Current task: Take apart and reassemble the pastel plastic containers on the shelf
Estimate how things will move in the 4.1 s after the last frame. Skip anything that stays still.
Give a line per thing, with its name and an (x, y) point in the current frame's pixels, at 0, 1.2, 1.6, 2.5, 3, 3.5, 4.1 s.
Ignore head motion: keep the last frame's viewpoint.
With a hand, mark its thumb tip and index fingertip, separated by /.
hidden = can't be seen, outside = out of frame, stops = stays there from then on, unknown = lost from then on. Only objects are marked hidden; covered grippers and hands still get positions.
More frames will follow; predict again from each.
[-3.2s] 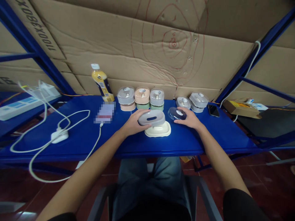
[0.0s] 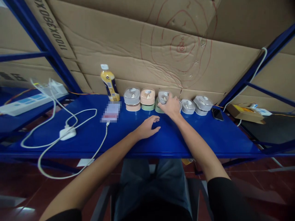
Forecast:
grey plastic soap box: (163, 99) (164, 125) (155, 116) (164, 126) (164, 123) (189, 99) (189, 101)
clear plastic lid: (164, 96) (181, 109) (178, 112) (165, 123) (165, 121) (189, 97) (189, 99)
left hand: (160, 127)/(161, 119) (161, 133)/(163, 124) (154, 121)/(152, 119) (162, 135)/(160, 114) (161, 131)/(158, 113) (161, 126)/(158, 114) (160, 126)/(159, 116)
right hand: (160, 103)/(169, 94) (175, 114)/(174, 107) (175, 117)/(174, 109) (163, 134)/(158, 118) (166, 133)/(162, 114) (183, 99)/(193, 94) (156, 115)/(159, 103)

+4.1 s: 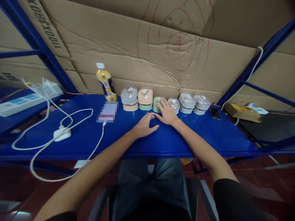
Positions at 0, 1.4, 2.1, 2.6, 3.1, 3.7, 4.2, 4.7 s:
green plastic soap box: (159, 105) (160, 123) (159, 124) (160, 123) (161, 121) (160, 107) (160, 104) (160, 104)
peach plastic soap box: (145, 96) (145, 96) (145, 96) (145, 96) (145, 96) (145, 97) (147, 98) (164, 120)
clear plastic lid: (159, 102) (172, 109) (167, 118) (160, 121) (161, 119) (160, 104) (160, 102) (160, 102)
clear plastic lid: (145, 94) (145, 94) (145, 94) (145, 94) (145, 94) (145, 94) (147, 94) (165, 117)
left hand: (158, 125)/(157, 115) (158, 128)/(158, 124) (159, 132)/(156, 121) (160, 133)/(155, 111) (155, 126)/(152, 111) (149, 106)/(151, 94) (147, 105)/(150, 95) (153, 125)/(165, 118)
right hand: (154, 115)/(157, 102) (172, 114)/(171, 108) (167, 127)/(163, 112) (161, 133)/(156, 116) (165, 134)/(160, 113) (163, 116)/(162, 113) (159, 121)/(157, 117) (164, 129)/(162, 108)

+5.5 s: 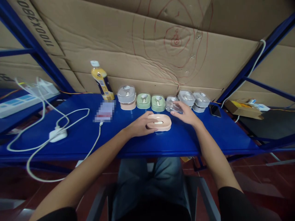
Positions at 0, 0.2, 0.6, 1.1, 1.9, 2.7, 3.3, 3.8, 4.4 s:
peach plastic soap box: (159, 122) (160, 120) (152, 111) (158, 122) (161, 123) (161, 123) (162, 115) (172, 97) (172, 98)
green plastic soap box: (143, 101) (143, 101) (143, 101) (143, 101) (143, 101) (143, 101) (143, 101) (143, 101) (144, 110)
clear plastic lid: (175, 107) (175, 106) (177, 104) (163, 117) (162, 120) (161, 121) (163, 113) (172, 95) (172, 95)
clear plastic lid: (143, 98) (143, 98) (143, 98) (143, 98) (143, 98) (143, 98) (143, 98) (143, 98) (144, 107)
left hand: (156, 130)/(160, 120) (156, 126)/(159, 122) (149, 115)/(148, 116) (157, 131)/(156, 112) (157, 133)/(161, 112) (160, 135)/(160, 112) (153, 119)/(151, 104) (150, 112)/(147, 101) (151, 115)/(148, 106)
right hand: (169, 113)/(170, 104) (171, 110)/(173, 102) (173, 107)/(176, 100) (161, 127)/(160, 110) (158, 132)/(155, 115) (157, 134)/(155, 115) (164, 125)/(164, 106) (169, 103)/(177, 95) (171, 104)/(176, 97)

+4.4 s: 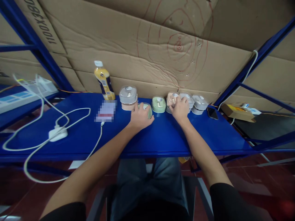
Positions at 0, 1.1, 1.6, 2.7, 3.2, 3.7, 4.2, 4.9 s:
green plastic soap box: (146, 111) (159, 124) (158, 118) (160, 125) (143, 121) (146, 103) stops
grey plastic soap box: (128, 95) (128, 95) (128, 95) (128, 95) (128, 95) (128, 95) (130, 94) (162, 124)
clear plastic lid: (146, 108) (162, 119) (181, 114) (161, 123) (143, 118) (146, 101) stops
clear plastic lid: (128, 92) (128, 92) (128, 92) (128, 92) (128, 92) (128, 92) (130, 92) (163, 123)
left hand: (152, 116)/(149, 108) (157, 133)/(159, 111) (154, 125)/(156, 121) (159, 135)/(158, 112) (146, 130)/(139, 117) (144, 106)/(140, 100) (137, 98)/(125, 89) (160, 134)/(161, 112)
right hand: (171, 106)/(176, 99) (160, 128)/(159, 113) (175, 117)/(174, 109) (159, 136)/(156, 116) (159, 128)/(159, 113) (162, 124)/(161, 114) (163, 123)/(162, 116) (159, 135)/(159, 114)

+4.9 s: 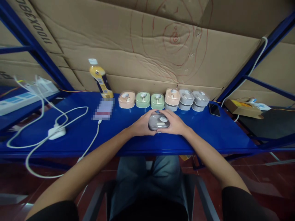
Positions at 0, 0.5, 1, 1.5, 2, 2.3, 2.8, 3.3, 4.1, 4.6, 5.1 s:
grey plastic soap box: (159, 122) (160, 120) (152, 112) (158, 121) (158, 116) (152, 92) (158, 95) stops
peach plastic soap box: (127, 99) (127, 99) (127, 99) (127, 99) (127, 99) (127, 99) (127, 99) (128, 97) (160, 122) (161, 120) (156, 118)
clear plastic lid: (159, 120) (175, 107) (175, 108) (162, 118) (159, 114) (152, 90) (158, 92) stops
clear plastic lid: (127, 97) (127, 97) (127, 97) (127, 97) (127, 97) (127, 97) (127, 97) (127, 95) (161, 120) (174, 108) (174, 110)
left hand: (157, 132)/(159, 110) (156, 129)/(160, 122) (149, 118)/(149, 116) (159, 132)/(156, 109) (157, 124)/(154, 107) (155, 99)/(143, 87) (153, 92)/(144, 85) (133, 102)/(122, 95) (158, 133)/(160, 110) (157, 127)/(162, 122) (155, 125)/(154, 109)
right hand: (156, 133)/(156, 112) (171, 112)/(172, 104) (171, 112)/(173, 104) (159, 130)/(158, 112) (164, 119)/(163, 107) (179, 102)/(176, 103) (181, 101)/(178, 105) (181, 101)/(178, 105) (158, 131)/(158, 113) (171, 114)/(173, 106) (169, 118)/(171, 105)

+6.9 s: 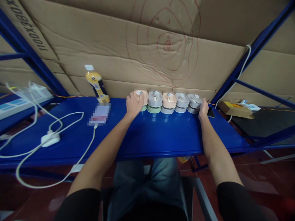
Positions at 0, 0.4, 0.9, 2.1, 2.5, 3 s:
grey plastic soap box: (167, 110) (163, 111) (154, 111) stops
grey plastic soap box: (182, 100) (177, 100) (167, 99) stops
green plastic soap box: (154, 109) (149, 110) (138, 111) stops
peach plastic soap box: (169, 100) (164, 100) (154, 100) stops
green plastic soap box: (144, 109) (136, 109) (125, 109) (123, 109) stops
grey plastic soap box: (155, 99) (149, 99) (138, 99) stops
peach plastic soap box: (140, 98) (134, 98) (123, 98) stops
grey plastic soap box: (194, 101) (189, 100) (181, 99) (156, 125) (159, 125) (143, 118)
grey plastic soap box: (180, 110) (176, 109) (167, 109) stops
grey plastic soap box: (192, 110) (187, 109) (178, 109) (179, 105) stops
clear plastic lid: (182, 98) (177, 98) (167, 97) stops
clear plastic lid: (169, 98) (164, 98) (154, 98) stops
clear plastic lid: (155, 96) (149, 97) (138, 97) stops
clear plastic lid: (140, 95) (134, 95) (122, 95) stops
clear plastic lid: (194, 99) (189, 98) (181, 97) (156, 124) (174, 112) (172, 117)
left hand: (142, 95)/(137, 94) (134, 96)/(130, 96) (123, 95)/(117, 95) (156, 136)/(156, 113) (156, 134)/(159, 128) (143, 123)/(141, 122)

